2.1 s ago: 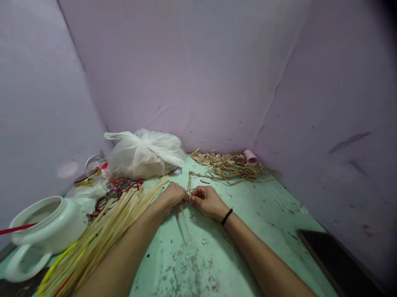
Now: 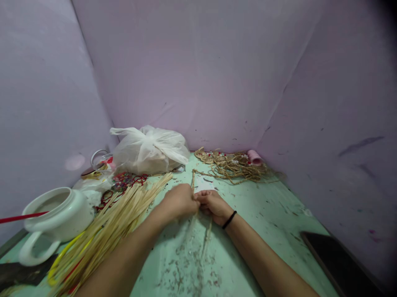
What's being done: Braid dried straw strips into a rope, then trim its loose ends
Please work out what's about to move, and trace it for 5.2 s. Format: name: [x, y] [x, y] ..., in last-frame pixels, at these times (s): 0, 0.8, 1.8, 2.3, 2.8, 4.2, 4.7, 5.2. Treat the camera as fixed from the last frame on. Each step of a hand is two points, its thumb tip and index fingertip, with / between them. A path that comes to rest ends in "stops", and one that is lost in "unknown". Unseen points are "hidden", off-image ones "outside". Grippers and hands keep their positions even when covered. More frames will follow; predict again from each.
left hand: [193, 198]/[190, 203] [194, 201]/[190, 202] [193, 198]/[184, 197] [193, 198]/[183, 199] [194, 198]/[184, 199] [178, 194]/[176, 197] [148, 192]/[150, 191] [143, 193]/[145, 193]
right hand: [195, 202]/[197, 203] [198, 201]/[198, 206] [214, 214]/[214, 219] [299, 135]/[302, 121] [224, 160]/[229, 148] [192, 200]/[195, 206] unknown

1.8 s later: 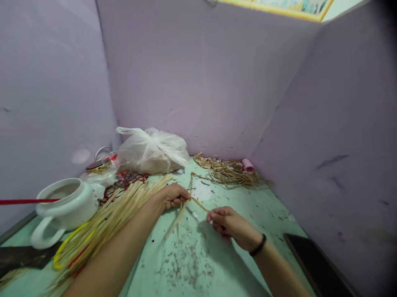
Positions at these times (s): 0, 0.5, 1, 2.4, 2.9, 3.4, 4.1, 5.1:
thin dried straw strip: hidden hidden hidden hidden hidden [144, 204] [168, 213] [193, 239]
left hand: [192, 197]/[184, 196] [192, 197]/[183, 197] [193, 197]/[184, 198] [179, 193]/[176, 195] [150, 190]/[152, 188] [146, 190]/[148, 190] [185, 200]/[185, 203] [192, 202]/[190, 200]
right hand: [211, 212]/[211, 217] [285, 149]/[288, 138] [222, 165]/[228, 154] [191, 199]/[194, 205] unknown

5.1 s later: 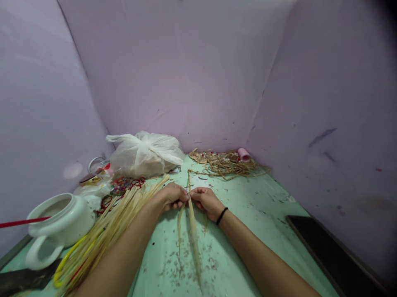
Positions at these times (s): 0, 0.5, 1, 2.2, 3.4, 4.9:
thin dried straw strip: [194, 236] [210, 232] [211, 231] [209, 235] hidden hidden
left hand: [190, 200]/[187, 198] [189, 199]/[187, 200] [188, 198]/[187, 198] [188, 198]/[182, 197] [194, 211]/[194, 209] [188, 202]/[180, 202]
right hand: [189, 195]/[191, 197] [190, 196]/[193, 200] [190, 195]/[192, 199] [191, 193]/[194, 201] [191, 203]/[193, 202] [206, 218]/[209, 225]

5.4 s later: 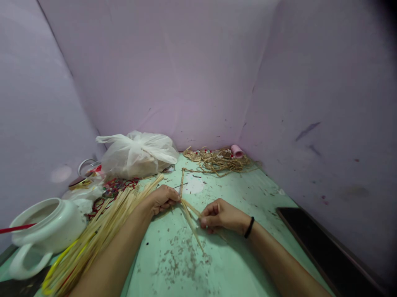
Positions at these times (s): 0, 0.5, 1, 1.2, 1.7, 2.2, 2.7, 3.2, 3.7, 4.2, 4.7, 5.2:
left hand: [181, 199]/[175, 200] [180, 197]/[174, 198] [180, 202]/[175, 201] [179, 199]/[174, 201] [180, 199]/[171, 199] [177, 202]/[172, 202] [178, 202]/[178, 203] [174, 203]/[175, 206] [186, 215]/[186, 214] [184, 203]/[183, 205] [182, 204]/[180, 206] [182, 204]/[180, 205]
right hand: [199, 219]/[201, 221] [183, 201]/[181, 199] [184, 202]/[183, 201] [181, 203]/[181, 202] [182, 203]/[178, 200] [187, 197]/[180, 196] [181, 202]/[184, 200] [181, 201]/[182, 204] [186, 206]/[186, 203] [183, 202]/[182, 203] [189, 205]/[188, 207] [190, 201]/[191, 206]

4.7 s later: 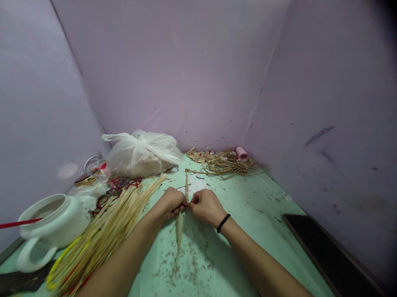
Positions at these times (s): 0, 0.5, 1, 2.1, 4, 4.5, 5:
wide dried straw strip: hidden hidden hidden hidden [152, 197] [152, 197] [158, 185]
left hand: [185, 205]/[183, 207] [185, 205]/[182, 207] [185, 202]/[181, 204] [186, 214]/[188, 213] unknown
right hand: [192, 206]/[190, 209] [193, 203]/[194, 208] [191, 192]/[192, 198] [188, 206]/[190, 207] [165, 174]/[169, 179] [162, 177]/[164, 176] [168, 156]/[174, 157]

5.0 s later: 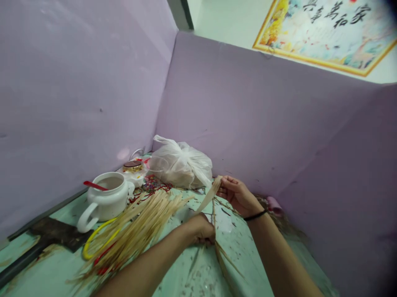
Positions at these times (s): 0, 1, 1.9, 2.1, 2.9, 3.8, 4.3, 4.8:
braided straw rope: [214, 224] [218, 221] [218, 221] [219, 222] [220, 221] [218, 221] [218, 222] [220, 218]
wide dried straw strip: [203, 204] [230, 284] [240, 282] [243, 289] [203, 279] [202, 281] [203, 280] outside
left hand: [215, 244]/[213, 242] [218, 237]/[212, 237] [215, 238]/[212, 239] [216, 240]/[215, 241] [218, 235]/[215, 236] [213, 239]/[210, 238] [210, 237]/[210, 237] [227, 258]/[227, 256]
right hand: [221, 180]/[223, 183] [222, 237]/[224, 246] [221, 242]/[222, 245] [221, 243]/[224, 244] [215, 233]/[219, 234] [217, 239]/[220, 242] [215, 235]/[221, 243] [220, 245]/[223, 243]

